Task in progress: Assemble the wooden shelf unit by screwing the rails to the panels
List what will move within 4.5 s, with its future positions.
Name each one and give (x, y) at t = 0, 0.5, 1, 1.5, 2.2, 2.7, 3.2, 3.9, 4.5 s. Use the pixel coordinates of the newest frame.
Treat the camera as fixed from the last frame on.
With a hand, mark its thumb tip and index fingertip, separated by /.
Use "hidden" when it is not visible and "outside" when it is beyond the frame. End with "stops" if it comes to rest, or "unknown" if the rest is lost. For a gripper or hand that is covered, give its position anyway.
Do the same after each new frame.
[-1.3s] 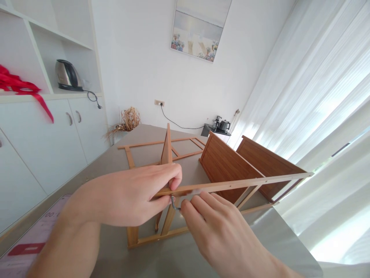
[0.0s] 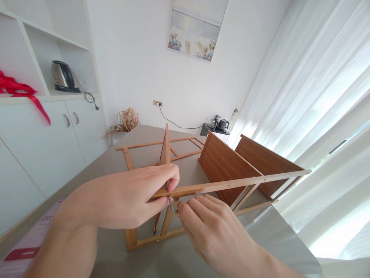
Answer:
metal hex key: (173, 208) (173, 208) (168, 214) (172, 208) (172, 208) (170, 212) (173, 213) (175, 207) (174, 207)
right hand: (185, 214)/(186, 227) (177, 218)/(180, 233) (167, 229)/(160, 236) (179, 216)/(179, 227) (180, 216)/(182, 233) (169, 223)/(166, 231) (201, 208)/(188, 216) (200, 205)/(189, 205) (204, 204)/(193, 206)

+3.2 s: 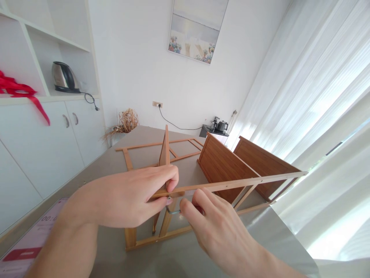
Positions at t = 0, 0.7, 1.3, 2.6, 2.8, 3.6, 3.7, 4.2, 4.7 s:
right hand: (200, 207)/(187, 216) (199, 205)/(188, 205) (202, 204)/(191, 206) (185, 213)/(183, 220) (190, 209)/(188, 220) (165, 224)/(156, 236) (168, 224)/(159, 233) (170, 226)/(165, 237) (184, 214)/(183, 226)

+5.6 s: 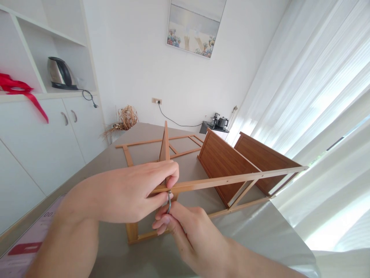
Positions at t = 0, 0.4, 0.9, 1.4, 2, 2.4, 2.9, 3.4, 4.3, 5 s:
metal hex key: (169, 205) (171, 205) (174, 202) (174, 197) (173, 202) (173, 202) (169, 203) (170, 205) (172, 203) (172, 201)
right hand: (165, 220)/(159, 230) (178, 213)/(180, 224) (196, 207)/(191, 223) (211, 210)/(205, 224) (205, 204)/(197, 216) (198, 205)/(197, 224) (168, 218)/(165, 227) (182, 212)/(182, 222) (187, 211)/(188, 218) (180, 212)/(181, 221)

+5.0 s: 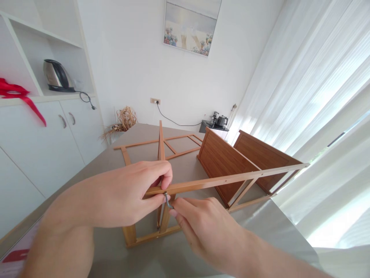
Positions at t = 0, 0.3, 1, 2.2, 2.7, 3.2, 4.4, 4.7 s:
metal hex key: (168, 203) (165, 207) (168, 206) (166, 207) (171, 207) (170, 204) (166, 210) (169, 225)
right hand: (176, 214)/(178, 224) (161, 220)/(157, 236) (177, 214)/(178, 222) (162, 220)/(156, 230) (173, 221)/(175, 234) (196, 212)/(186, 227) (164, 227)/(161, 236) (191, 217)/(185, 230)

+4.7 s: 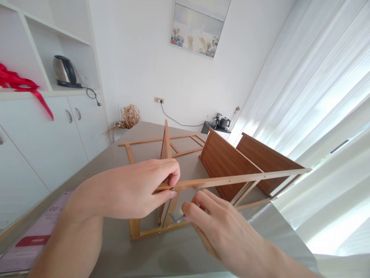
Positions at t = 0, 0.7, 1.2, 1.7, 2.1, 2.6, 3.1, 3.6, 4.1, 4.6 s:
metal hex key: (176, 219) (177, 200) (177, 199) (176, 198) (175, 199) (172, 199) (175, 199) (174, 198) (174, 199) (173, 201)
left hand: (167, 190)/(163, 190) (166, 190)/(163, 187) (165, 190)/(164, 188) (165, 190)/(164, 188) (165, 191)/(162, 190) (166, 192)/(177, 178) (166, 192)/(170, 190) (166, 192)/(169, 187) stops
right hand: (196, 213)/(191, 224) (199, 202)/(184, 202) (199, 202)/(184, 201) (196, 202)/(185, 202) (180, 210)/(174, 212) (174, 212)/(169, 215) (177, 212)/(172, 216) (178, 211)/(174, 216) (178, 211)/(175, 217) (162, 212)/(155, 224)

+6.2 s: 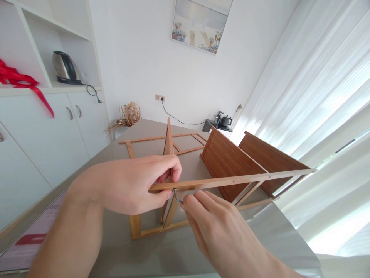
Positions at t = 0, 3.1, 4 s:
right hand: (193, 207)/(192, 225) (183, 208)/(184, 221) (202, 204)/(195, 220)

